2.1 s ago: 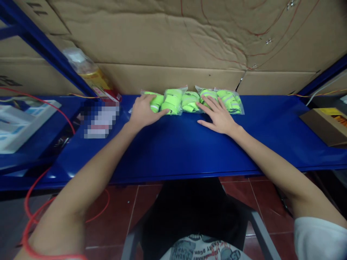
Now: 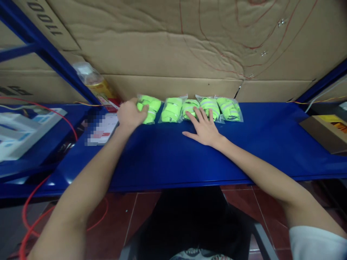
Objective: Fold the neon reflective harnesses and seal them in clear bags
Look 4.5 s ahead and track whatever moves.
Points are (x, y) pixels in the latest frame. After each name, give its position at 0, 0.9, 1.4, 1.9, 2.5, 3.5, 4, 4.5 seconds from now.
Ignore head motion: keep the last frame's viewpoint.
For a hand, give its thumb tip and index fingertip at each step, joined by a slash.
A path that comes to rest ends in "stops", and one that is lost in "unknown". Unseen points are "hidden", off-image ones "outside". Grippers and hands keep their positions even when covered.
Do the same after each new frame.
neon reflective harness: (149, 109) (190, 106) (185, 106) (184, 106) (182, 107) (184, 108) (195, 103) (199, 117)
clear zip bag: (149, 109) (190, 107) (185, 106) (184, 105) (183, 106) (185, 109) (195, 102) (205, 107)
left hand: (150, 104)/(141, 102) (183, 124)/(182, 116) (184, 127)/(180, 129) (183, 126)/(181, 127) (183, 128)/(180, 130) (164, 107)/(162, 112) (164, 101)/(163, 109) (189, 132)/(177, 106)
right hand: (183, 133)/(186, 112) (196, 109)/(203, 111) (184, 124)/(187, 126) (187, 124)/(184, 125) (189, 126)/(190, 130) (197, 116)/(196, 120) (215, 92)/(212, 97) (221, 90)/(217, 95)

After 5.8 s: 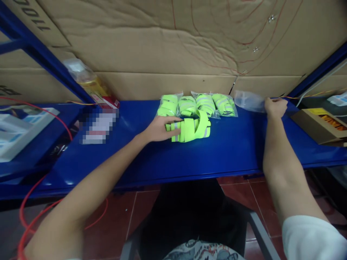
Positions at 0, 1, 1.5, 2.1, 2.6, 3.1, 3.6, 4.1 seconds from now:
neon reflective harness: (168, 105) (172, 88) (189, 97) (193, 109) (195, 104) (190, 106) (186, 99) (182, 100)
clear zip bag: (169, 105) (173, 86) (188, 93) (190, 107) (194, 103) (189, 106) (185, 98) (181, 100)
left hand: (180, 130)/(181, 121) (173, 113)/(162, 91) (188, 133)/(180, 107) (169, 107)/(174, 112) (179, 118)/(179, 116) (186, 126)/(188, 124) (180, 113)/(178, 114) (188, 123)/(187, 123)

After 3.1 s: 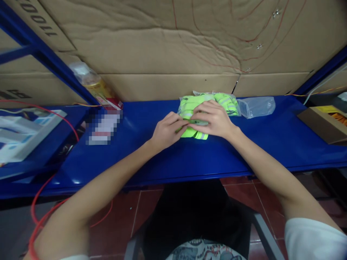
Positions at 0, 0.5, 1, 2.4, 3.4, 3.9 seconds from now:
neon reflective harness: (191, 107) (187, 100) (183, 102) (180, 105) (176, 109) (176, 109)
clear zip bag: (191, 107) (186, 99) (183, 100) (180, 103) (173, 106) (174, 108)
left hand: (188, 127)/(190, 125) (182, 113)/(180, 115) (189, 124)/(188, 124) (185, 120)/(174, 101) (165, 103)/(161, 97) (155, 101)/(164, 103)
right hand: (188, 128)/(191, 122) (185, 128)/(195, 127) (186, 121)/(191, 125) (198, 107)/(194, 105) (188, 122)/(194, 115) (189, 112)/(189, 112)

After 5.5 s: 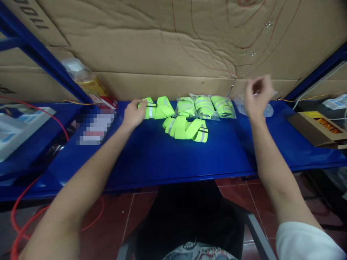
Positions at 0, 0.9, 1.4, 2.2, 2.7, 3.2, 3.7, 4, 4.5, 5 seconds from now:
neon reflective harness: (185, 129) (177, 125) (171, 124) (167, 124) stops
neon reflective harness: (185, 108) (196, 90) (187, 100) (182, 105) (182, 105) (185, 106) (187, 107) (186, 108) (182, 108) (182, 109)
clear zip bag: (259, 94) (251, 97) stops
clear zip bag: (185, 108) (195, 89) (186, 100) (182, 105) (182, 105) (185, 106) (186, 107) (186, 109) (182, 108) (181, 106)
left hand: (148, 102)/(146, 105) (185, 134)/(186, 131) (173, 113)/(171, 120) (183, 125)/(179, 128) (183, 124)/(180, 127) (182, 125)/(178, 128) (182, 126)/(178, 129) (175, 122)/(172, 125) (176, 116)/(176, 104) (163, 105)/(163, 101)
right hand: (251, 81)/(248, 86) (212, 92)/(212, 90) (206, 97)/(205, 97) (184, 122)/(185, 123) (185, 122)/(184, 124) (188, 124)/(189, 127) (185, 123)/(188, 129) (190, 124)/(194, 128) (190, 118)/(192, 123) (202, 103)/(199, 102)

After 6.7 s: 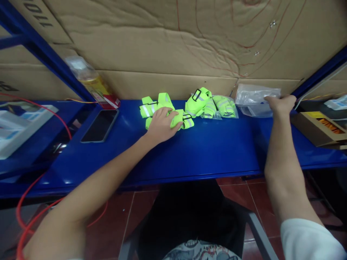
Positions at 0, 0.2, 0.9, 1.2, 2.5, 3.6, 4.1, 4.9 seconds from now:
neon reflective harness: (198, 102) (198, 102) (197, 103) (196, 102) (175, 97) stops
neon reflective harness: (209, 109) (209, 109) (209, 109) (209, 109) (196, 112) (192, 110) stops
clear zip bag: (210, 110) (210, 110) (210, 110) (210, 110) (194, 112) (190, 112) stops
left hand: (182, 124)/(179, 117) (172, 111)/(169, 106) (142, 98)/(129, 101) (181, 120)/(174, 112) (176, 113)/(172, 123) (191, 127)/(189, 127) (191, 125)/(186, 126) (187, 127)/(183, 129)
right hand: (264, 92)/(273, 95) (269, 94)/(290, 80) (201, 111)/(205, 94) (199, 110)/(200, 98) (208, 104)/(197, 100) (187, 124)/(191, 126) (189, 124)/(188, 126) (189, 129)/(191, 129)

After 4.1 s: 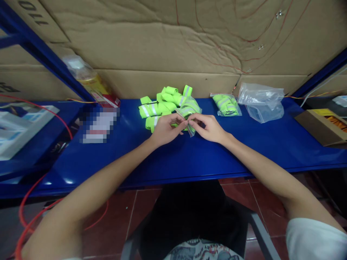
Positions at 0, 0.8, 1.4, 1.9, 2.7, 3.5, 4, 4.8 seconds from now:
neon reflective harness: (189, 109) (190, 109) (189, 111) (188, 114) (198, 104) (208, 97) (212, 100) (205, 98)
clear zip bag: (189, 111) (190, 110) (189, 113) (187, 115) (197, 103) (213, 94) (217, 97) (221, 87)
left hand: (191, 124)/(186, 126) (187, 127)/(183, 129) (186, 127)/(179, 128) (186, 120)/(181, 108) (180, 108)/(179, 99) (182, 122)/(182, 119) stops
right hand: (189, 124)/(188, 125) (189, 128)/(191, 128) (196, 125)/(199, 125) (199, 117)/(201, 121) (218, 92)/(218, 96) (229, 84)/(228, 92) (230, 84)/(232, 91) (228, 83)/(224, 89)

